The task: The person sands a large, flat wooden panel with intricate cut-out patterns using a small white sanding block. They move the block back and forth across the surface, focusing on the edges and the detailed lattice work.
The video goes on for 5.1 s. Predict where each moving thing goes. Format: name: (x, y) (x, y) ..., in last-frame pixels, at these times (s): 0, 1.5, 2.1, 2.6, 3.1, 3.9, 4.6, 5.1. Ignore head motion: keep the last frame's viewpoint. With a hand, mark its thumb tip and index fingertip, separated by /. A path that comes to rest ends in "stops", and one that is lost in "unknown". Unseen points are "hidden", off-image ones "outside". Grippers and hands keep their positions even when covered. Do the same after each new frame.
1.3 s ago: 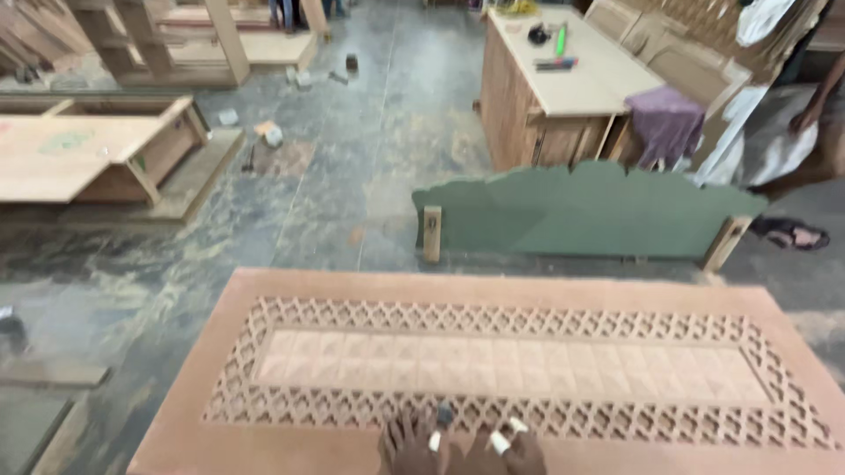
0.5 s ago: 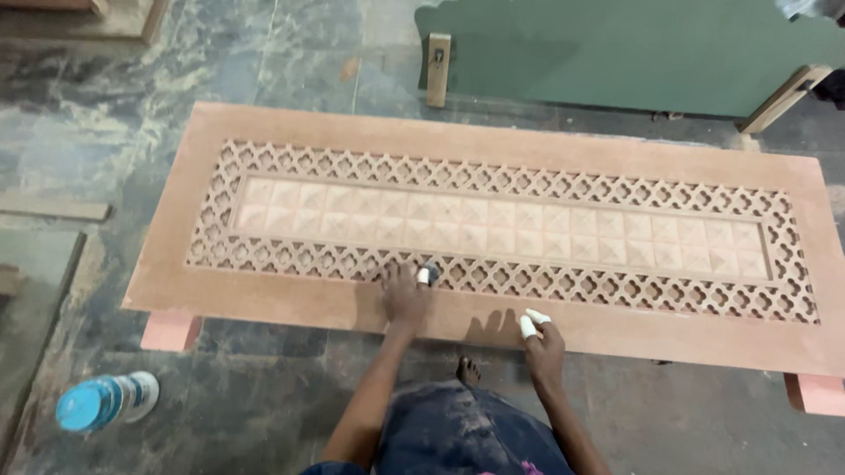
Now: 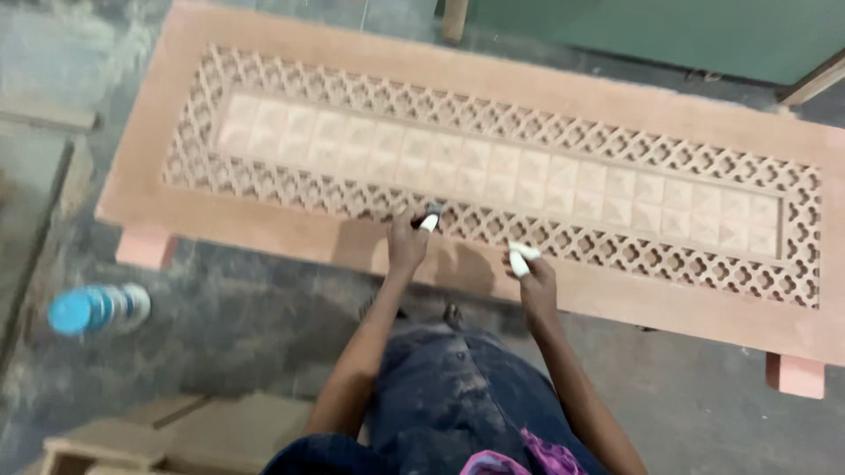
small dark sandpaper piece: (433, 211) (390, 211) (407, 219) (412, 248) (439, 270) (421, 243) (428, 216) (423, 199)
left hand: (425, 226)/(423, 216) (434, 254)/(442, 249) (436, 264)/(446, 258) (447, 269)/(455, 259) (457, 271)/(458, 270) (446, 256)/(454, 245) (400, 234)/(395, 206) (402, 237)/(397, 205)
right hand: (518, 261)/(512, 251) (437, 257)/(435, 246) (442, 271)/(443, 256) (460, 274)/(456, 263) (468, 280)/(464, 275) (463, 266)/(466, 261) (471, 257)/(471, 251) (471, 253)/(468, 240)

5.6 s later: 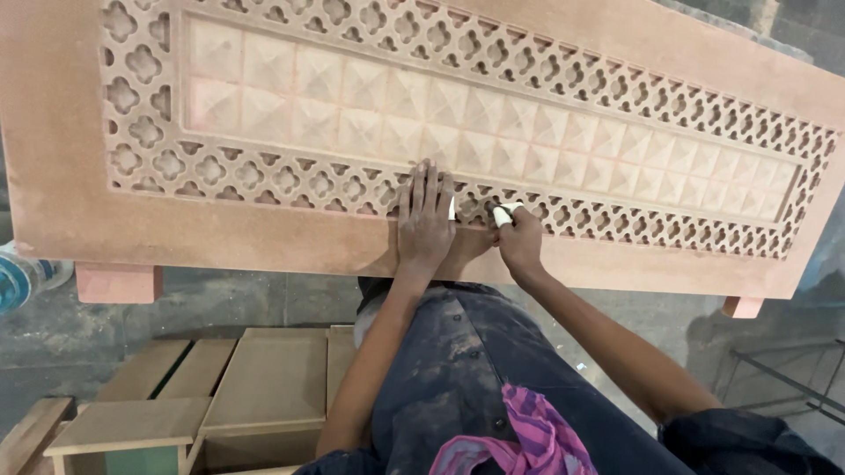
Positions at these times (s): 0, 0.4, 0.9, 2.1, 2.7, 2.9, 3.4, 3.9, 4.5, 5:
small dark sandpaper piece: (492, 206) (494, 205) (497, 208) (510, 209) hidden hidden hidden hidden hidden (493, 202)
left hand: (447, 206)/(444, 171) (447, 200)/(443, 168) (452, 195)/(445, 165) (461, 197)/(452, 166) (474, 203)/(455, 167) (468, 197)/(453, 165) (471, 202)/(453, 163) (485, 204)/(473, 171) (476, 223)/(481, 177) (455, 227)/(440, 202)
right hand: (503, 216)/(497, 215) (506, 219)/(499, 217) (504, 211)/(498, 211) (516, 216)/(512, 203) (513, 208)/(513, 196) (510, 198)/(510, 189) (489, 197)/(487, 193) (502, 220)/(505, 211) (540, 185)/(530, 196) (499, 204)/(492, 201)

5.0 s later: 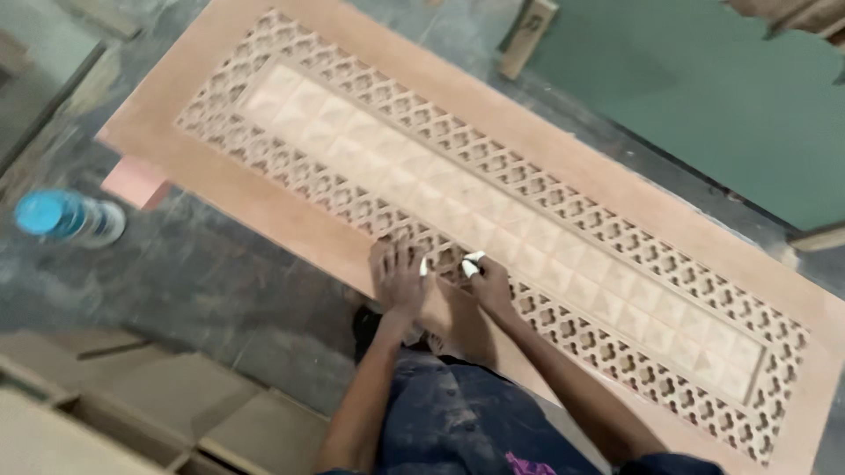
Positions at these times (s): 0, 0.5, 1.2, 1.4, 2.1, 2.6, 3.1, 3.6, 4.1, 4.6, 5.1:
small dark sandpaper piece: (461, 261) (433, 253) (437, 254) (455, 254) (489, 266) hidden hidden hidden hidden (475, 286) (475, 300)
left hand: (426, 273)/(420, 249) (422, 275)/(405, 254) (423, 273)/(406, 251) (427, 274)/(409, 254) (430, 271)/(420, 246) (459, 285)/(446, 255) (465, 280)/(470, 265) (469, 287)/(479, 273) (451, 291)/(466, 274) (447, 295)/(465, 274) (443, 299)/(460, 281)
right hand: (465, 264)/(460, 262) (460, 256)/(449, 254) (447, 261)/(445, 247) (468, 262)/(458, 260) (496, 273)/(491, 270) (488, 308)/(490, 302) (488, 296)/(490, 286) (465, 301)/(480, 294) (466, 302)/(477, 289) (461, 294)/(473, 288) (475, 303)/(472, 307)

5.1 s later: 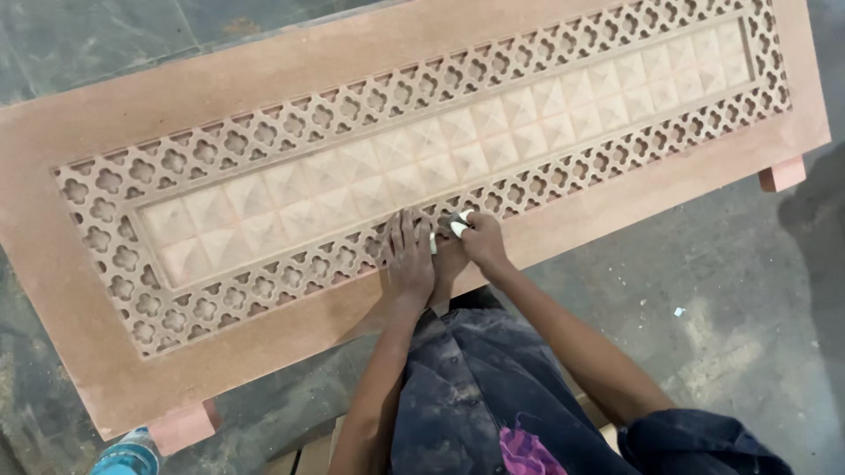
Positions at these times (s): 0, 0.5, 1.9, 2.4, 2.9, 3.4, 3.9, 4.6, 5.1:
small dark sandpaper piece: (452, 219) (440, 215) (454, 192) (474, 225) (468, 226) (474, 227) (491, 234) (496, 236) (500, 238)
left hand: (427, 244)/(425, 217) (433, 248)/(419, 219) (429, 251)/(416, 222) (439, 258)/(437, 243) (459, 238)/(441, 219) (473, 234)/(471, 225) (476, 253)/(494, 232) (477, 240)/(488, 229) (493, 249)/(505, 239)
right hand: (454, 223)/(454, 227) (446, 224)/(443, 223) (463, 199)/(448, 194) (497, 238)/(489, 222) (495, 236)/(497, 224) (497, 233)/(497, 220) (504, 236)/(499, 226) (515, 246)/(511, 237) (513, 237)/(509, 235)

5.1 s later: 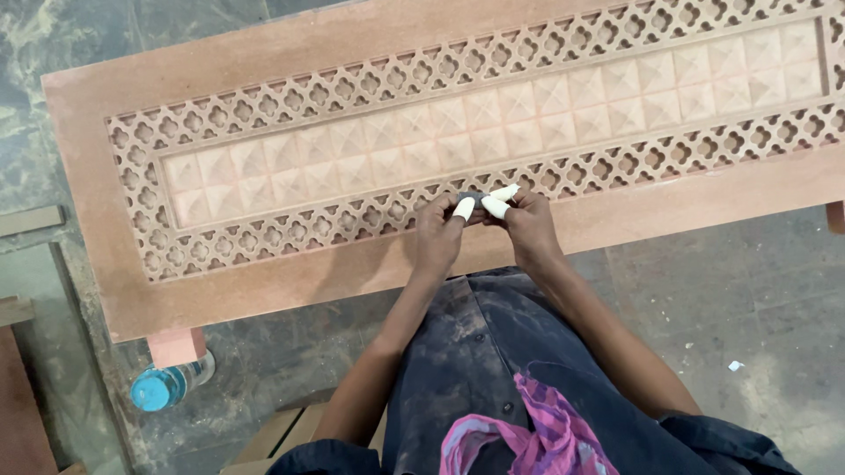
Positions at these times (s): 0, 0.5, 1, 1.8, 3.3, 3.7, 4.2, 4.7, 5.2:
left hand: (464, 210)/(477, 201) (471, 215)/(480, 206) (468, 202)/(468, 197) (439, 205)/(441, 201) (437, 209)/(448, 198) (432, 227)/(434, 218) (380, 226)/(384, 222) (433, 207)/(432, 196) (474, 204)/(476, 194)
right hand: (489, 201)/(486, 199) (491, 210)/(487, 205) (494, 203)/(492, 195) (494, 201)/(494, 191) (490, 206)/(490, 195) (484, 218)/(483, 207) (460, 213)/(457, 209) (452, 213)/(450, 215) (476, 211)/(473, 199)

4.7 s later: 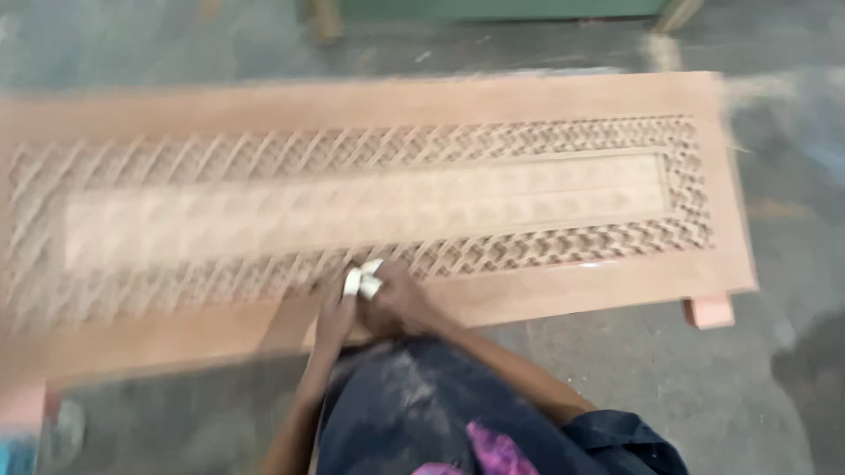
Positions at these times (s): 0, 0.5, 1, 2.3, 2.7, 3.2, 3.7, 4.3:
small dark sandpaper piece: hidden hidden hidden (390, 284) (376, 282) (387, 291) (384, 271) (377, 273)
left hand: (352, 277)/(353, 267) (396, 278)/(399, 269) (399, 272)/(409, 260) (373, 279)/(380, 282) (361, 285)/(372, 275) (376, 285)/(389, 273) (335, 291)/(323, 277) (346, 292)/(332, 282)
right hand: (367, 283)/(366, 286) (389, 283)/(387, 271) (410, 287)/(411, 273) (378, 299)/(380, 280) (389, 280)/(388, 282) (393, 284)/(390, 283) (386, 271)/(386, 269) (390, 284)/(380, 284)

